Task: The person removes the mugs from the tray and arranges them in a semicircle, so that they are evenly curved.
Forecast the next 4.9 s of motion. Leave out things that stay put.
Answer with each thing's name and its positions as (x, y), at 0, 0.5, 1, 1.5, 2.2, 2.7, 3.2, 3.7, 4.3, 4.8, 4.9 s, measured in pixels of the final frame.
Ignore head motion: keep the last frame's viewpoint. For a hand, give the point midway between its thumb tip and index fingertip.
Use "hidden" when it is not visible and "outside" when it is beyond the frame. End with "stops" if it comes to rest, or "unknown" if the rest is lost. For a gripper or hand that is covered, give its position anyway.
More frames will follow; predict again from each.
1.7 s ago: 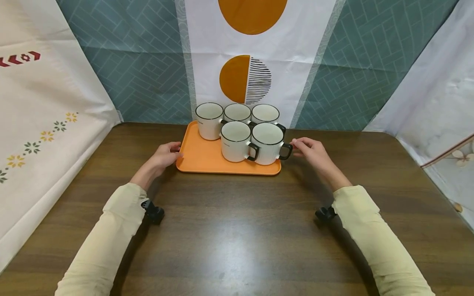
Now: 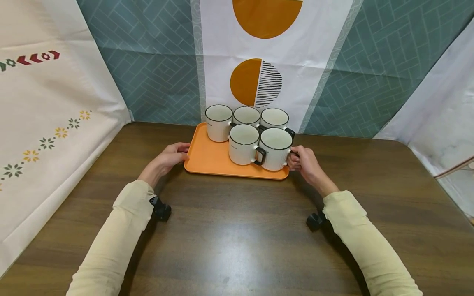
white mug with black handle: (276, 149) (283, 150) (296, 136) (313, 115) (317, 125) (311, 132) stops
right hand: (294, 154) (305, 154) (321, 142) (339, 124) (334, 131) (325, 138) (322, 138) (319, 138) (317, 136) (338, 128) (338, 126)

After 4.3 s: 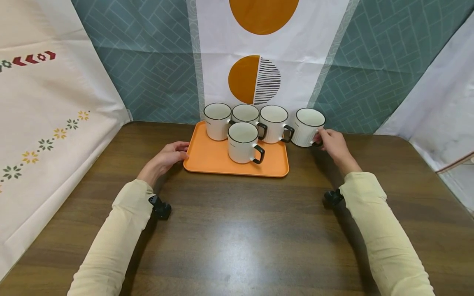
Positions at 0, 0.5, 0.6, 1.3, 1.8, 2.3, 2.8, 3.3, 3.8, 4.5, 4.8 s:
white mug with black handle: (243, 142) (243, 142) (243, 142) (243, 142) (243, 142) (243, 143) (245, 145) (248, 148) (256, 133) (299, 97) (323, 93)
right hand: (317, 133) (337, 125) (338, 122) (273, 138) (254, 146) (253, 150) (259, 149) (264, 150) (277, 134) (323, 99) (347, 97)

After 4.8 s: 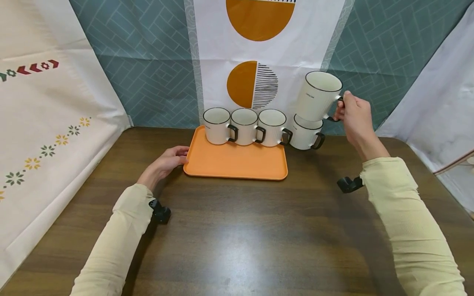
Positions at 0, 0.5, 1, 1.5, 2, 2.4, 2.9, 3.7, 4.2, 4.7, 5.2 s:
white mug with black handle: (319, 96) (344, 105) (347, 119) (340, 132) (337, 135) stops
right hand: (342, 100) (366, 109) (367, 124) (356, 137) (350, 141) (346, 145) (344, 146) (340, 147) (356, 138) (346, 121) (305, 129)

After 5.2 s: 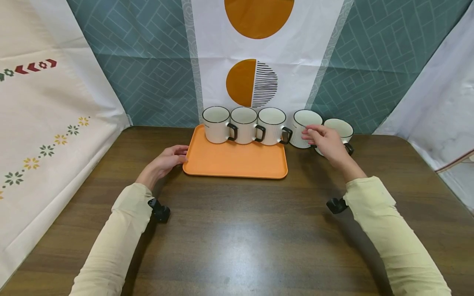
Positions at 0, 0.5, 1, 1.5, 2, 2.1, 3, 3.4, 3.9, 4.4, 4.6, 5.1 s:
white mug with black handle: (271, 126) (271, 126) (271, 126) (271, 127) (271, 127) (271, 127) (274, 122) (280, 116) (297, 106) (333, 97) (350, 103) (371, 111)
right hand: (305, 127) (290, 131) (285, 133) (278, 132) (277, 131) (277, 131) (284, 127) (292, 121) (313, 111) (352, 102) (370, 108) (392, 119)

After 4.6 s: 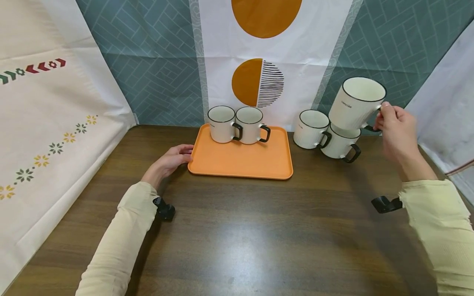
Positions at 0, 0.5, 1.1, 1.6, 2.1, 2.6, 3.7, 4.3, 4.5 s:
white mug with black handle: (358, 104) (380, 112) (397, 128) (383, 149) (372, 156) (366, 157) (364, 159) stops
right hand: (378, 109) (401, 121) (423, 138) (406, 158) (391, 165) (375, 170) (366, 172) (368, 141) (347, 135)

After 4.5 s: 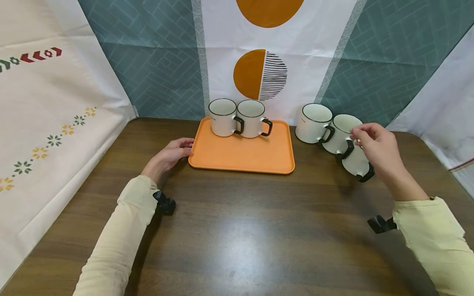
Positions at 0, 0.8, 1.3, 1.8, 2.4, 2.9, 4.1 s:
white mug with black handle: (250, 118) (250, 118) (250, 118) (251, 118) (255, 124) (260, 126) (337, 115)
right hand: (352, 130) (280, 124) (263, 119) (260, 123) (267, 129) (272, 130) (363, 123)

